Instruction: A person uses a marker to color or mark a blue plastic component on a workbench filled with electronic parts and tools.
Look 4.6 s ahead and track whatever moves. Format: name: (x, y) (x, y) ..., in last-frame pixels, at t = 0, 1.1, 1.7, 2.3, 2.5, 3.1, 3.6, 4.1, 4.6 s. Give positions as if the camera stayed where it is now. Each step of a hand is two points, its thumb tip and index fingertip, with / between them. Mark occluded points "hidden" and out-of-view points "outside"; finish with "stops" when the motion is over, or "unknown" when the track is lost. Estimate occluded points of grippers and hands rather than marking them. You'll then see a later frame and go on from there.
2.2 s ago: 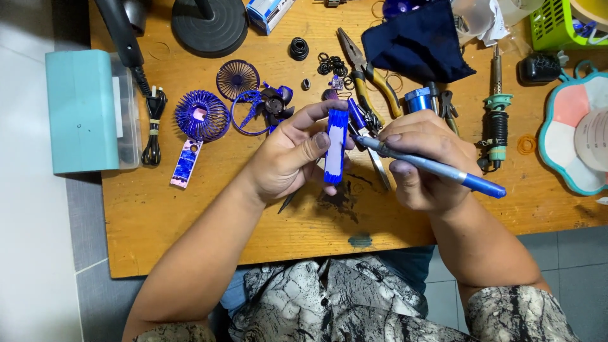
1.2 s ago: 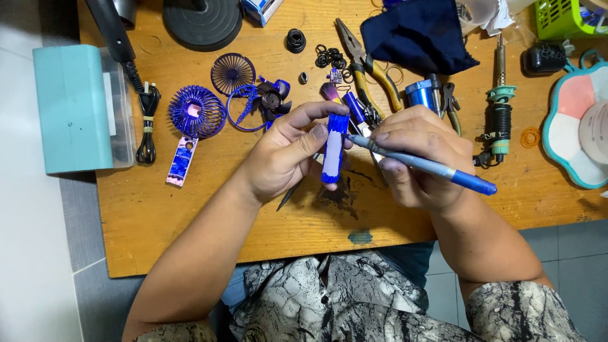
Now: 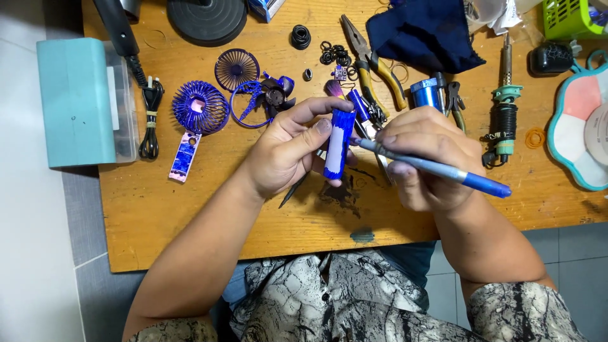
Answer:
blue and pink plastic handle shell: (338, 144) (336, 144) (338, 144) (335, 140) (335, 138) (333, 135) stops
blue and grey marker: (430, 166) (427, 166) (427, 166) (418, 177) (414, 176) (410, 184) (409, 183) (413, 175) (408, 183)
left hand: (329, 122)/(349, 104) (326, 121)/(346, 104) (328, 122)/(348, 104) (324, 117)/(345, 99) (323, 116)/(344, 99) (321, 113)/(342, 93) stops
right hand: (395, 161)/(385, 147) (389, 162)/(380, 144) (390, 160)/(382, 142) (380, 176)/(371, 160) (375, 177)/(366, 162) (374, 186)/(363, 172) (372, 183)/(361, 169) (375, 173)/(368, 158) (371, 183)/(361, 171)

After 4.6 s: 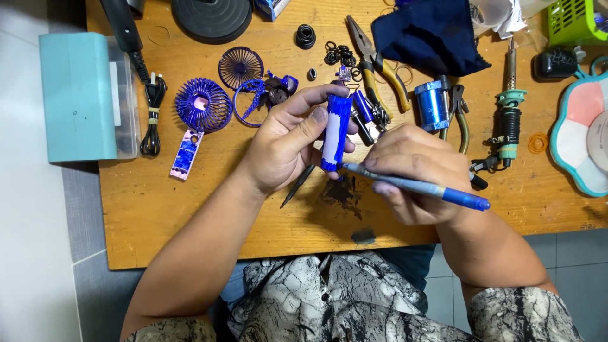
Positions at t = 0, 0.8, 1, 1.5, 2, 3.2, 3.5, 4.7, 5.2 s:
blue and grey marker: (414, 185) (413, 186) (410, 188) (410, 189) (413, 191) (414, 197) (412, 198) stops
left hand: (324, 111)/(345, 91) (325, 110)/(346, 90) (325, 112)/(346, 91) (327, 113)/(347, 94) (326, 113)/(346, 93) (331, 118)/(351, 94) (332, 119)/(351, 95) stops

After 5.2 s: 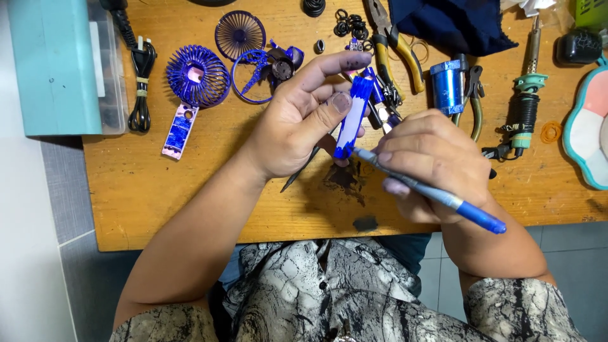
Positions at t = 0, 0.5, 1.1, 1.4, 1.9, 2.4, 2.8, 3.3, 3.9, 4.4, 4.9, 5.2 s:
left hand: (352, 100)/(366, 59) (352, 100)/(363, 61) (351, 101)/(369, 71) (351, 101)/(372, 73) (351, 106)/(370, 78) (353, 103)/(373, 76) stops

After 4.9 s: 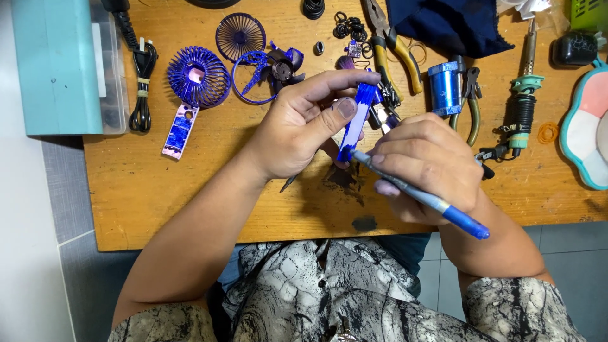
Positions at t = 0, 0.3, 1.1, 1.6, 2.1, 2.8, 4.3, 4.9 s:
blue and grey marker: (419, 193) (423, 192) (424, 193) (426, 191) (429, 186) (424, 183) (429, 184) (432, 185)
right hand: (378, 184)/(374, 165) (383, 183)/(377, 165) (380, 183)/(377, 166) (384, 182)/(380, 166) (390, 177)/(384, 159) (386, 172)/(381, 155) (388, 173)/(382, 157) (392, 174)/(388, 157)

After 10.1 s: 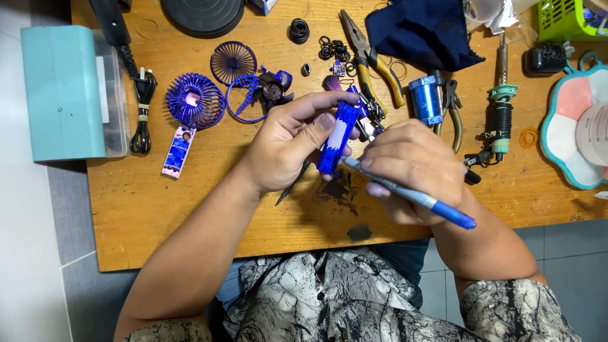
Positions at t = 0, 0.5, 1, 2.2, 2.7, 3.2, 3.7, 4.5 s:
blue and grey marker: (408, 193) (422, 190) (416, 186) (415, 188) (410, 190) (416, 185) (412, 192) (410, 193)
right hand: (370, 184)/(364, 170) (386, 180)/(379, 162) (384, 176)/(375, 159) (378, 179)/(371, 163) (371, 181)/(367, 165) (380, 176)/(374, 162) (373, 183)/(368, 169) (373, 186)/(366, 169)

